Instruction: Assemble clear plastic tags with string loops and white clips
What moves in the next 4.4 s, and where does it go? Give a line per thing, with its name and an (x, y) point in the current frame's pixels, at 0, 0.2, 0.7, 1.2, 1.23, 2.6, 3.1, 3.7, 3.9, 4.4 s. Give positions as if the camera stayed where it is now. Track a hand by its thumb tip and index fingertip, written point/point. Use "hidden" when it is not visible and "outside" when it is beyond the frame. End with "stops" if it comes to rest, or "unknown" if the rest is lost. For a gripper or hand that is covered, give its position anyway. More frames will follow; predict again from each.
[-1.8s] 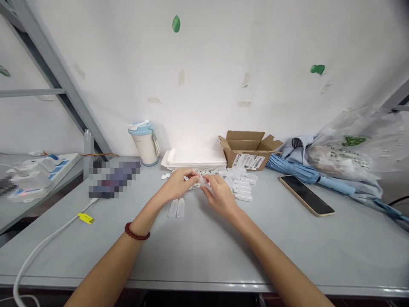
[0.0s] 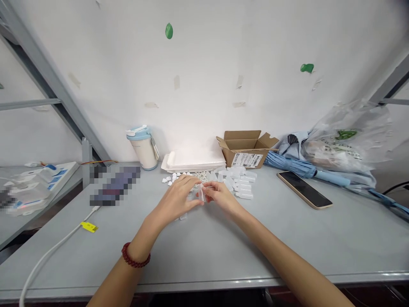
small clear plastic piece: (201, 194) (199, 196) (194, 201) (190, 208) (190, 208) (191, 206) (189, 212) (189, 212) (189, 212) hidden
small clear plastic piece: hidden hidden hidden hidden hidden hidden (224, 189) (211, 189) (206, 190) (206, 190)
left hand: (201, 200)/(203, 186) (201, 202)/(203, 188) (197, 208)/(196, 197) (192, 216)/(192, 203) (192, 216)/(193, 204) (197, 212)/(197, 192) (201, 186)/(201, 193) (189, 186)/(199, 183) (193, 187)/(204, 186) (199, 189)/(209, 185)
right hand: (201, 188)/(200, 189) (200, 189)/(200, 190) (198, 197)/(194, 201) (197, 210)/(192, 205) (197, 211)/(191, 206) (197, 208)/(197, 197) (225, 195)/(224, 188) (208, 194)/(208, 191) (203, 195)/(204, 192) (206, 191)/(206, 188)

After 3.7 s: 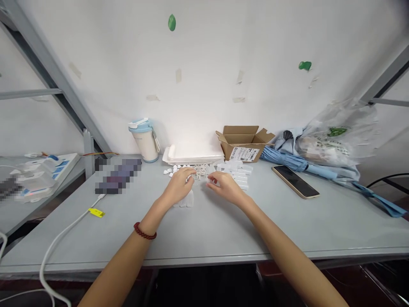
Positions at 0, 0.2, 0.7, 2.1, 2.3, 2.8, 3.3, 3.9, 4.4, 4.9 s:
small clear plastic piece: (210, 180) (206, 180) (206, 180) (206, 186) (207, 186) (206, 185) (202, 185) (197, 191) (197, 194) (197, 196)
left hand: (191, 177)/(199, 174) (194, 178)/(204, 177) (200, 179)/(209, 176) (198, 184)/(206, 181) (205, 188)/(212, 179) (208, 190)/(208, 180) (206, 191)/(206, 180) (201, 201)/(201, 182) (201, 205)/(202, 189) (198, 207)/(202, 195)
right hand: (208, 184)/(208, 182) (204, 185)/(204, 183) (206, 181)/(206, 179) (202, 185)/(206, 182) (203, 183)/(205, 180) (204, 181)/(206, 180) (203, 183)/(205, 183) (199, 194)/(200, 194) (199, 196)/(201, 199) (201, 196)/(202, 198)

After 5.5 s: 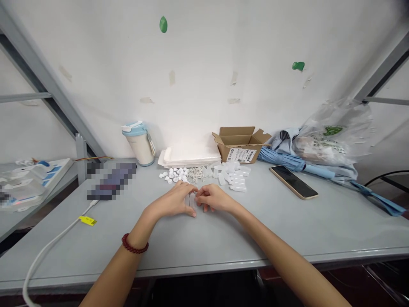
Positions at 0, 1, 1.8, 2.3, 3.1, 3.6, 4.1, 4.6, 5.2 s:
small clear plastic piece: hidden (221, 172) (209, 171) (206, 172) (206, 173) (205, 172) (203, 174) (208, 173) (208, 172)
left hand: (198, 216)/(199, 197) (195, 183)/(201, 182) (187, 182)/(196, 163) (187, 181)/(194, 164) (187, 181)/(196, 165) (187, 181)/(196, 166) (191, 183)/(201, 171) (189, 185)/(203, 183) (186, 180)/(199, 180)
right hand: (197, 200)/(198, 202) (228, 172)/(218, 168) (214, 174)/(210, 168) (212, 175)/(208, 171) (211, 176)/(206, 171) (211, 177)/(206, 171) (208, 180)/(204, 169) (210, 176)/(206, 167) (212, 174)/(207, 164)

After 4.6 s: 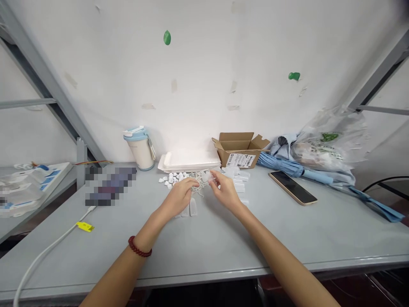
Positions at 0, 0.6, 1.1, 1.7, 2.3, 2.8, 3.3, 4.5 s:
small clear plastic piece: (208, 178) (208, 177) (207, 176) (208, 177) (205, 190) (202, 190) (202, 192) (200, 206)
left hand: (190, 190)/(203, 188) (187, 185)/(199, 186) (185, 190)/(195, 191) (191, 183)/(195, 181) (206, 196)/(207, 181) (204, 195)/(209, 186) (203, 199)/(206, 183) (196, 215)/(198, 195)
right hand: (210, 181)/(207, 172) (212, 180)/(207, 170) (212, 180)/(206, 170) (211, 180)/(207, 171) (204, 187)/(198, 183) (202, 190)/(200, 189) (203, 192)/(204, 192) (206, 214)/(200, 201)

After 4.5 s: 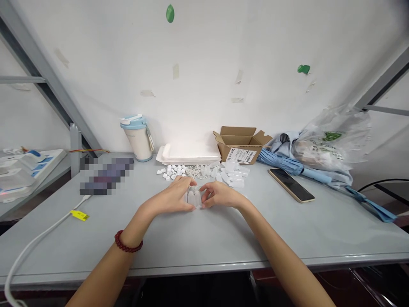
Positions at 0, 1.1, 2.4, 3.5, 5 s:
small clear plastic piece: hidden (220, 180) (214, 184) (207, 183) (205, 181)
left hand: (194, 208)/(197, 189) (173, 181)/(184, 177) (180, 178)/(192, 168) (182, 178)/(193, 166) (196, 183)/(205, 175)
right hand: (204, 208)/(198, 194) (223, 180)/(222, 182) (216, 190)/(217, 187) (208, 188)/(208, 185) (207, 187)/(207, 185)

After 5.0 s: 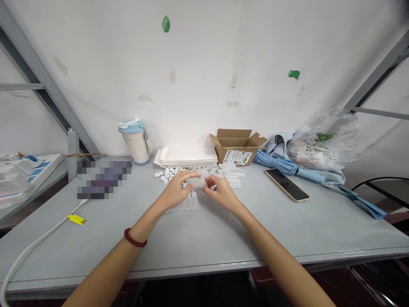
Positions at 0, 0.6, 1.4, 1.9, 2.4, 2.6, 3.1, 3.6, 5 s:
small clear plastic piece: (201, 182) (199, 182) (198, 184) (200, 186) (199, 185) (200, 185) (199, 181) (201, 188) (199, 199)
left hand: (192, 185)/(202, 176) (195, 184)/(202, 178) (194, 179)/(197, 182) (199, 183)/(199, 186) (199, 184)/(200, 182) (198, 183)/(199, 181) (199, 185)/(201, 177) (204, 197)/(207, 181) (198, 209)/(203, 192)
right hand: (204, 189)/(203, 186) (202, 186)/(202, 184) (201, 188)/(197, 180) (201, 190)/(199, 186) (198, 189)/(196, 183) (198, 188)/(195, 181) (200, 185)/(202, 183) (201, 184)/(204, 185) (206, 194)/(206, 201)

